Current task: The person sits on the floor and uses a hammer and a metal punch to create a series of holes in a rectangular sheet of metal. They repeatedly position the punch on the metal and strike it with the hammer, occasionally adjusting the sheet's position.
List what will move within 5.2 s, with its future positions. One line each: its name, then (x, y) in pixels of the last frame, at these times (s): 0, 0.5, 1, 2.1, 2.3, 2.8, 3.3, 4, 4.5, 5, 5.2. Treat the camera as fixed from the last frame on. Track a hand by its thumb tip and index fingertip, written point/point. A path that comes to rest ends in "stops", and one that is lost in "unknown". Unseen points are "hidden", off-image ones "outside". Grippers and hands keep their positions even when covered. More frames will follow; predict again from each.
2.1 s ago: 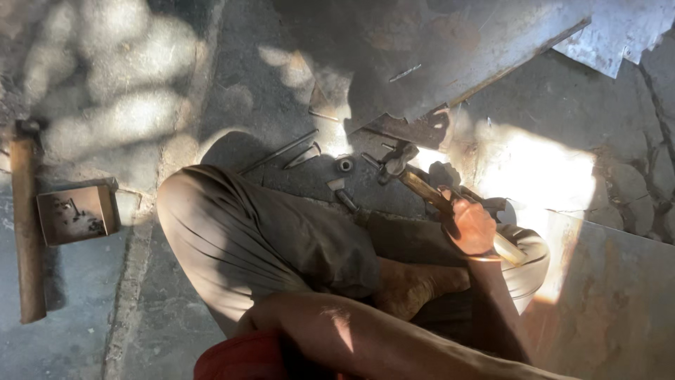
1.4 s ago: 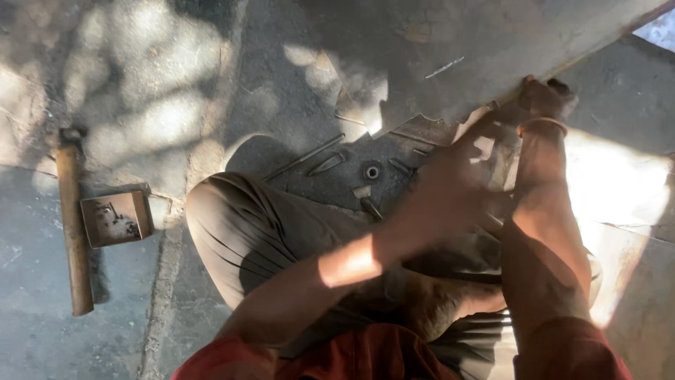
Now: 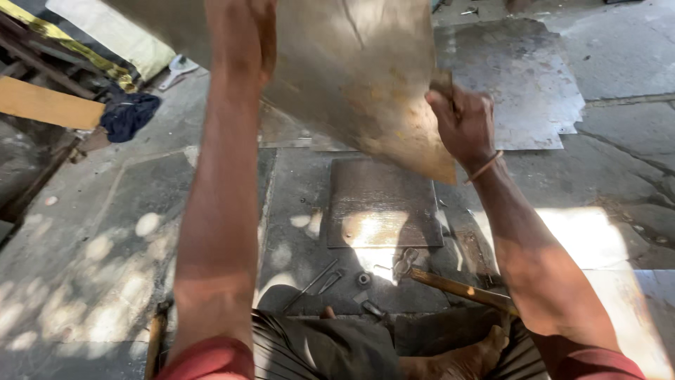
ball-peen hammer with wooden handle: (459, 288) (459, 288) (459, 288) (459, 288) (459, 288) (459, 288) (459, 288) (457, 221) (440, 202) (416, 220) (408, 197)
rusty rectangular metal sheet: (327, 69) (386, 130) (316, 180) (313, 176) (313, 181) (308, 188) (303, 181) stops
long thin metal punch: (311, 284) (311, 284) (311, 284) (311, 284) (311, 284) (311, 284) (311, 284) (305, 185) (338, 187) (345, 189) (354, 192)
left hand: outside (435, 319)/(437, 274) (297, 219)/(298, 219) (279, 230)/(276, 225) (278, 231)/(277, 229) (278, 236)/(271, 232) (293, 236)/(289, 235) (326, 196)/(323, 191) (356, 203)/(353, 202) (359, 205)/(356, 205) (362, 206)/(362, 207)
right hand: (434, 94)/(434, 101) (436, 153)/(447, 134) (367, 248)/(374, 251) (407, 214)/(405, 219) (403, 217)/(401, 221) (402, 220)/(405, 229) (418, 228)/(422, 230) (431, 234)/(435, 237) (438, 233)/(445, 225) (422, 246)/(430, 230) (421, 225)/(427, 213)

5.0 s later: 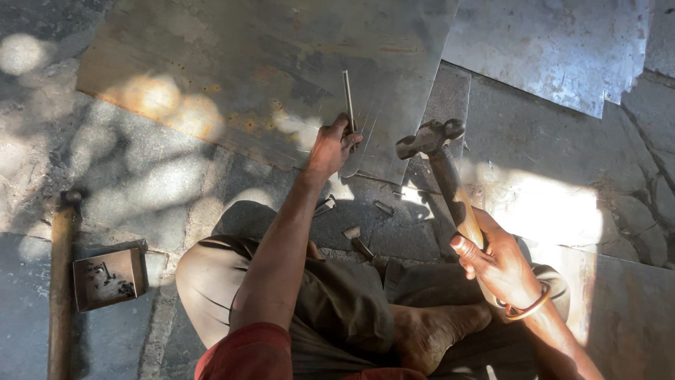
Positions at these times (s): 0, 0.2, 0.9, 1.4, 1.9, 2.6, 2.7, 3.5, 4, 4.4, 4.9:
ball-peen hammer with wooden handle: (459, 206) (483, 190) (571, 209) (470, 179) (448, 263) (448, 263) (450, 267) (569, 95) (480, 182) (490, 264) (490, 264)
rusty rectangular metal sheet: (274, 63) (274, 63) (274, 63) (274, 63) (281, 63) (278, 67) (274, 65) (274, 65) (274, 65) (274, 65) (287, 52)
long thin metal punch: (349, 109) (362, 119) (372, 124) (361, 121) (315, 103) (331, 104) (330, 101) (364, 122) (359, 118) (311, 87) (320, 98)
left hand: (358, 135)/(353, 133) (363, 139)/(361, 138) (371, 132)/(368, 134) (362, 133)/(362, 135) (339, 120)/(336, 117) (348, 127)/(344, 121) (348, 127)/(344, 122) (366, 140)/(365, 137) (359, 132)/(356, 130) (334, 104)/(334, 105) (337, 111)/(335, 112)
right hand: (453, 241)/(457, 212) (481, 230)/(479, 205) (498, 188)/(506, 190) (466, 209)/(474, 187) (406, 162)/(402, 166) (404, 183)/(408, 180) (416, 212)/(425, 192) (547, 128)/(536, 129) (485, 205)/(485, 178) (395, 184)/(393, 183) (398, 158)/(398, 165)

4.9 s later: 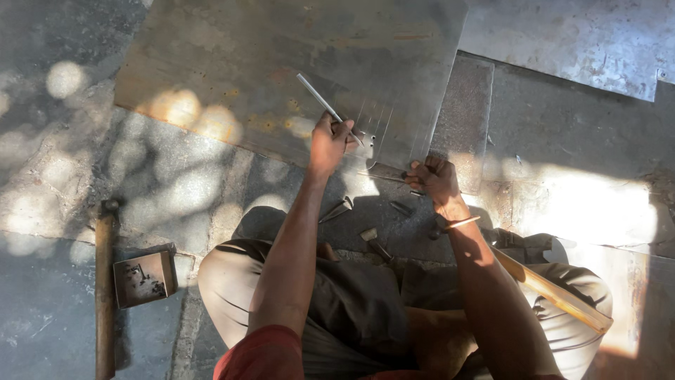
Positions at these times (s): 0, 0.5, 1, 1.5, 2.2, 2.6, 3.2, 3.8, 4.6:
ball-peen hammer with wooden handle: (522, 274) (516, 272) (618, 218) (511, 128) (509, 279) (509, 279) (509, 279) (639, 231) (482, 241)
rusty rectangular metal sheet: (295, 69) (291, 68) (291, 68) (291, 68) (298, 68) (329, 64) (334, 69) stops
long thin metal punch: (330, 110) (336, 113) (382, 130) (382, 132) (286, 89) (312, 87) (343, 118) (388, 142) (365, 125)
left hand: (349, 121)/(346, 121) (358, 129)/(352, 127) (382, 148)/(379, 146) (382, 145)/(380, 143) (314, 91)/(312, 93) (335, 97)/(332, 100) (357, 129)/(357, 129) (382, 155)/(386, 152) (373, 141)/(376, 142)
right hand: (414, 164)/(414, 171) (466, 234)/(475, 224) (545, 183)/(536, 188) (486, 176)/(489, 158) (357, 175)/(351, 179) (425, 153)/(419, 157) (423, 173)/(415, 177) (602, 231)/(573, 213) (481, 256)/(483, 235)

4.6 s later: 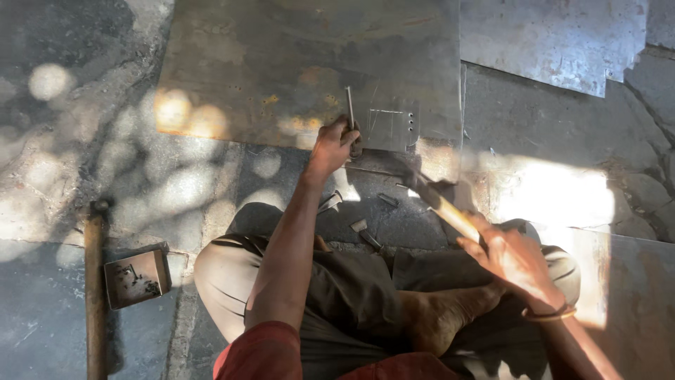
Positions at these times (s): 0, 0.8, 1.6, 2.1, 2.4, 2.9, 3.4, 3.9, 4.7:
ball-peen hammer with wooden handle: (466, 227) (507, 273) (495, 263) (612, 184) (582, 95) (473, 219) (509, 267) (509, 267) (498, 250)
rusty rectangular metal sheet: (311, 63) (345, 69) (349, 63) (349, 63) (349, 63) (349, 63) (358, 61) (392, 52) (372, 59)
long thin metal punch: (351, 118) (295, 101) (336, 114) (372, 130) (367, 129) (357, 120) (267, 157) (323, 149) (328, 109)
left hand: (360, 134)/(362, 135) (315, 108)/(310, 109) (350, 130)/(346, 127) (374, 147)/(371, 148) (371, 141)/(370, 141) (367, 129)/(362, 127) (275, 177)/(265, 157) (322, 171)/(316, 158) (338, 116)/(334, 110)
right hand: (465, 241)/(466, 221) (435, 137)/(428, 143) (453, 208)/(453, 202) (589, 167)/(578, 162) (518, 153)/(518, 144) (477, 232)/(475, 212) (386, 143)/(384, 151) (437, 133)/(429, 143) (454, 230)/(469, 209)

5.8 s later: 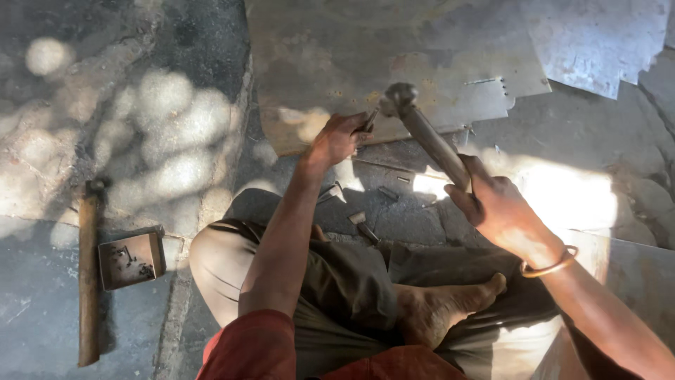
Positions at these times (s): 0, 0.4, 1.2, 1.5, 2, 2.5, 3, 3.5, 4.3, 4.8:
ball-peen hammer with wooden handle: (448, 164) (481, 251) (503, 274) (503, 274) (467, 243) (493, 161) (466, 178) (507, 271) stops
rusty rectangular metal sheet: (385, 58) (385, 58) (432, 65) (433, 56) (433, 56) (433, 56) (433, 56) (425, 45) (445, 72) (305, 23)
long thin metal punch: (367, 125) (335, 73) (327, 124) (326, 122) (345, 111) (378, 129) (374, 129) (375, 149) (317, 110) (296, 114)
left hand: (369, 135)/(374, 134) (336, 106)/(338, 110) (343, 141)/(332, 142) (337, 135)/(322, 129) (357, 126)/(354, 126) (371, 138)/(373, 143) (379, 139)/(375, 138) (382, 149)/(380, 152) (340, 115)/(334, 122) (318, 113)/(315, 125)
right hand: (467, 196)/(477, 174) (441, 227)/(445, 209) (440, 126)/(435, 130) (445, 151)/(444, 155) (467, 261)/(476, 261) (491, 191)/(483, 189) (471, 209)/(475, 193) (408, 176)/(398, 180) (456, 231)/(447, 245) (451, 138)/(445, 143)

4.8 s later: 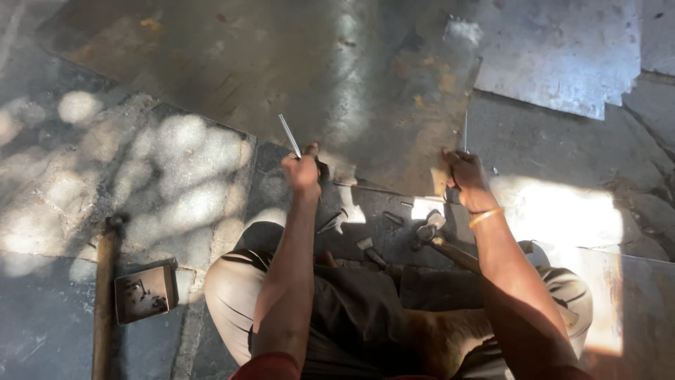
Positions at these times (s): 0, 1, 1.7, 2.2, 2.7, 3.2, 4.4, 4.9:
ball-peen hammer with wooden handle: (490, 274) (490, 274) (488, 244) (474, 171) (475, 196) (502, 293) (502, 293) (486, 268)
rusty rectangular metal sheet: (295, 69) (272, 69) (271, 78) (271, 78) (271, 78) (268, 75) (337, 92) (337, 92)
long thin metal punch: (295, 148) (267, 140) (339, 137) (380, 156) (380, 153) (271, 137) (233, 187) (346, 139)
left hand: (316, 145)/(313, 157) (287, 140)/(286, 146) (354, 142)/(347, 140) (385, 164)/(380, 163) (382, 150)/(380, 153) (280, 133)/(286, 137) (253, 179)/(253, 176) (361, 148)/(357, 146)
right hand: (445, 157)/(440, 163) (412, 175)/(411, 182) (488, 261)/(479, 258) (490, 187)/(491, 184) (472, 218)/(480, 208) (384, 174)/(378, 181) (477, 215)/(479, 218) (484, 282)/(483, 274)

